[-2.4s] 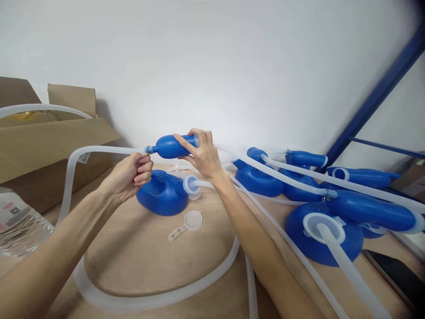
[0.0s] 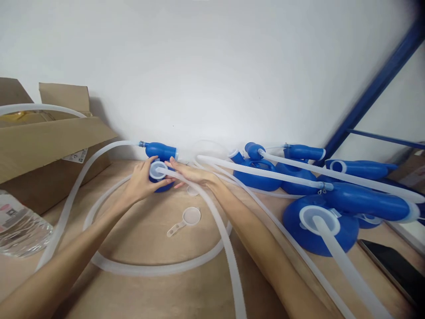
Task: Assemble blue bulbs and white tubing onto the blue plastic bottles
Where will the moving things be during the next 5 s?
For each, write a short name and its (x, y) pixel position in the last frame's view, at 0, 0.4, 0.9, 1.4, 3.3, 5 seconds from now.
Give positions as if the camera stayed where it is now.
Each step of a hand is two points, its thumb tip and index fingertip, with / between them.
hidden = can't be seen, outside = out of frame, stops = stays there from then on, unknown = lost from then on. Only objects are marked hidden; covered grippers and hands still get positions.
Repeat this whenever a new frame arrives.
blue bulb with white rim: (161, 152) (146, 152) (114, 127) (122, 146) (147, 151) (147, 151)
blue plastic bottle: (161, 180) (151, 175) (131, 155) (121, 165) (152, 175) (152, 175)
white corrugated tube: (227, 244) (184, 242) (81, 227) (142, 235) (160, 260) (160, 260)
white corrugated tube: (159, 270) (159, 270) (159, 270) (161, 274) outside outside
left hand: (172, 181)/(159, 157) (144, 177)/(139, 160) (105, 157)/(101, 138) (106, 164)/(107, 148) (125, 161)/(123, 151) (176, 222)/(185, 208)
right hand: (166, 156)/(158, 163) (184, 189)/(180, 175) (191, 181)/(195, 170) (211, 173)/(208, 169) (224, 177)/(219, 167) unknown

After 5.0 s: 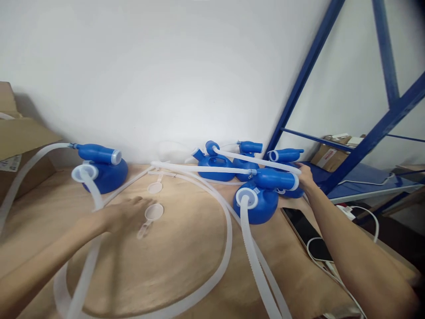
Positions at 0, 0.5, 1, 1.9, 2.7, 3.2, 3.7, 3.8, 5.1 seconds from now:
blue plastic bottle: hidden (329, 110) (185, 233) (183, 222) (195, 226) (191, 222) (188, 224) (188, 224) (187, 213)
blue bulb with white rim: hidden (383, 30) (164, 198) (178, 193) (174, 201) (166, 197) (158, 198) (161, 201) (163, 185)
translucent white cap with strap: (154, 212) (158, 214) (150, 203) (127, 174) (152, 219) (129, 204) (122, 203) (120, 209) (140, 190)
left hand: (138, 221)/(149, 206) (153, 223)/(167, 207) unknown

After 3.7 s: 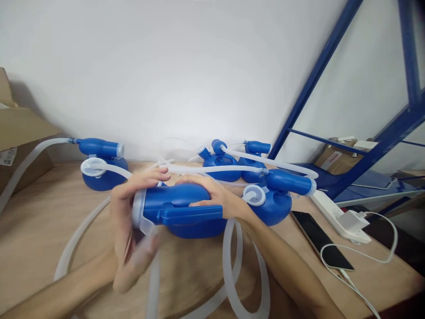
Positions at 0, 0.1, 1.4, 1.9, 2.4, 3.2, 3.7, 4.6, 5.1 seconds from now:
blue plastic bottle: (199, 228) (198, 228) (199, 217) (199, 220) (200, 224) (195, 227) (203, 216) (206, 211) (206, 205)
blue bulb with white rim: (174, 202) (175, 204) (177, 187) (178, 192) (176, 196) (180, 198) (190, 178) (204, 184) (204, 178)
translucent white cap with strap: (139, 210) (138, 218) (153, 192) (151, 203) (150, 210) (156, 211) (171, 183) (203, 202) (201, 192)
left hand: (163, 221)/(161, 181) (164, 231)/(164, 185) (168, 187)/(171, 193) (171, 191)/(168, 203) (173, 194)/(172, 210) (172, 206)/(173, 210) (171, 196)/(193, 186) (158, 199)/(167, 161) unknown

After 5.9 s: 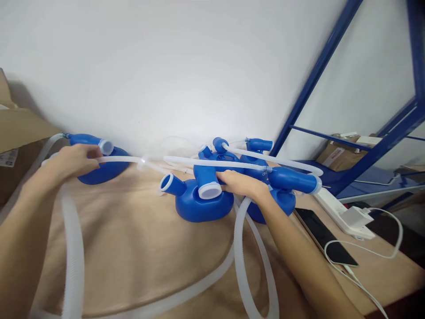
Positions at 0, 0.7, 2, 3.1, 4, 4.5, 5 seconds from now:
translucent white cap with strap: (210, 191) (211, 193) (210, 199) (206, 199) (206, 198) (203, 191) (203, 191)
white corrugated tube: (179, 298) (183, 298) (221, 280) (235, 289) (234, 290) (223, 300) (243, 272)
left hand: (102, 163)/(103, 162) (162, 194)/(168, 170) (182, 187)/(178, 175) (184, 189)/(185, 187) (170, 193)/(176, 165) (122, 173)/(116, 170) (126, 163)/(125, 157)
right hand: (217, 186)/(211, 184) (215, 187)/(212, 187) (214, 192)/(218, 194) (212, 193)/(210, 190) (212, 191)/(209, 188) (229, 213)/(219, 199) (197, 316)/(202, 308)

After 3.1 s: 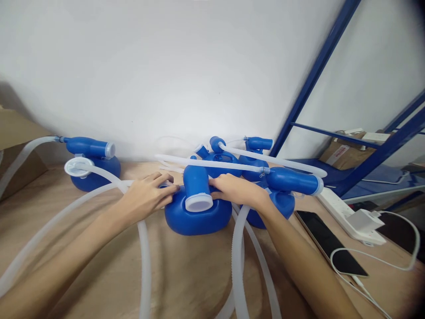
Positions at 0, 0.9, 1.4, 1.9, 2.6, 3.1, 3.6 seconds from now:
blue plastic bottle: (198, 214) (198, 213) (189, 212) stops
translucent white cap with strap: (199, 203) (198, 202) (186, 198) stops
white corrugated tube: (227, 308) (224, 314) outside (239, 284) outside (228, 280) (214, 290)
left hand: (175, 192)/(177, 190) (160, 196)/(167, 166) (109, 175)/(104, 172) (112, 165)/(114, 158) (115, 173)/(118, 166) (217, 239)/(225, 209) (245, 284)/(247, 230)
right hand: (205, 196)/(204, 192) (205, 195)/(204, 191) (216, 225)/(207, 205) outside outside outside (218, 278)/(203, 249)

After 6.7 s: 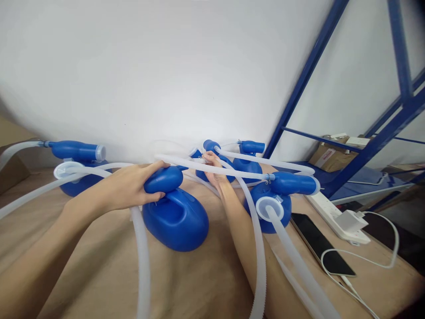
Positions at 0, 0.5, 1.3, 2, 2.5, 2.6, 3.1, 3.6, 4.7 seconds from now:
white corrugated tube: (261, 261) (265, 262) (278, 254) (265, 252) (264, 252) (263, 251) (268, 249) (262, 249) (260, 252)
left hand: (167, 192)/(168, 166) (168, 191)/(168, 166) (173, 187)/(166, 174) stops
right hand: (200, 155)/(204, 158) (189, 156)/(192, 165) (180, 157)/(188, 166) (184, 158)/(183, 162) (178, 155)/(187, 163) (177, 154)/(188, 163) (173, 156)/(182, 166) (187, 167)/(185, 169) (183, 168)/(183, 172)

